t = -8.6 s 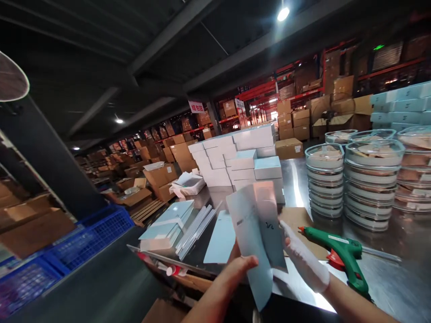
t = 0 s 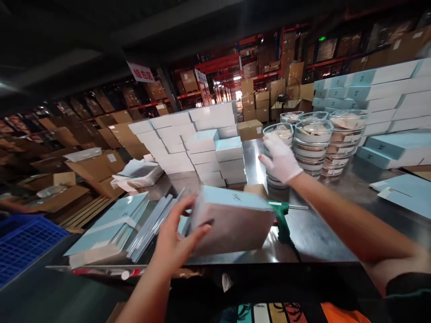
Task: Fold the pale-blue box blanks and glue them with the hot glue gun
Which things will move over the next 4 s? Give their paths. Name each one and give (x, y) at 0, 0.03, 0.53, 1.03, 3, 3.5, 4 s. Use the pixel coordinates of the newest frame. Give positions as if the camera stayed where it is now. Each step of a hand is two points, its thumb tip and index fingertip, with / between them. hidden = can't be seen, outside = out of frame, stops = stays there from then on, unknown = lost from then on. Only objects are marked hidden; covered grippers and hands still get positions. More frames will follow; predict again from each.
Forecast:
pale-blue folding box: (232, 222) (226, 215) (229, 207) (249, 226) (240, 226) (240, 226) (244, 228)
green hot glue gun: (280, 214) (280, 214) (280, 214) hidden (255, 224) (278, 202) (271, 210)
round glass food container: (279, 134) (277, 135) (275, 121) (253, 212) hidden hidden hidden
left hand: (207, 224)/(195, 198) (198, 217)/(181, 193) (209, 229)/(197, 213) (247, 253)/(235, 229) (238, 228)/(228, 217) (226, 222)/(221, 213) (226, 224)/(225, 215)
right hand: (258, 159)/(258, 145) (261, 151)/(265, 138) (279, 121)/(280, 124) (260, 205)/(250, 205) (252, 234)/(258, 236) (273, 203)/(272, 213) (251, 204)/(248, 196)

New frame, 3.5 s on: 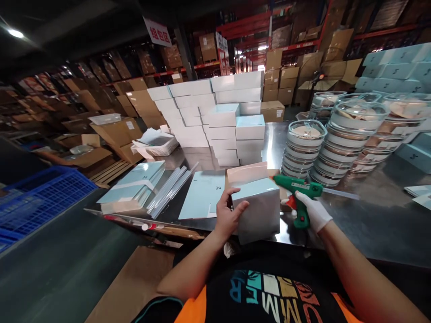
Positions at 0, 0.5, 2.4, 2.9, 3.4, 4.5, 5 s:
pale-blue folding box: (257, 206) (260, 210) (251, 120) stops
pale-blue folding box: (203, 195) (203, 195) (206, 192) (186, 169) (250, 199) (265, 226) (272, 251)
green hot glue gun: (300, 190) (295, 200) stops
left hand: (247, 200)/(239, 191) (246, 202)/(242, 194) (202, 197)/(190, 192) (176, 175)/(175, 173) (241, 222)/(235, 184) (236, 236)/(243, 230) (271, 264)/(269, 257)
right hand: (294, 190)/(290, 201) (273, 188)/(268, 180) unknown

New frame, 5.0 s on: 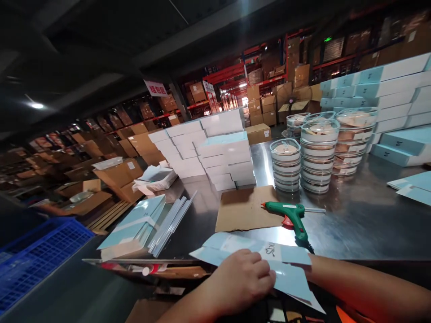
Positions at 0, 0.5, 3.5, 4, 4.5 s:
pale-blue folding box: (263, 260) (245, 215) (246, 228) (254, 227) (250, 228)
green hot glue gun: (288, 214) (288, 214) hidden hidden (249, 201)
left hand: (270, 279)/(267, 272) (244, 228)/(216, 204) (226, 212)/(222, 203) (240, 227)/(232, 214) (243, 234)/(245, 220)

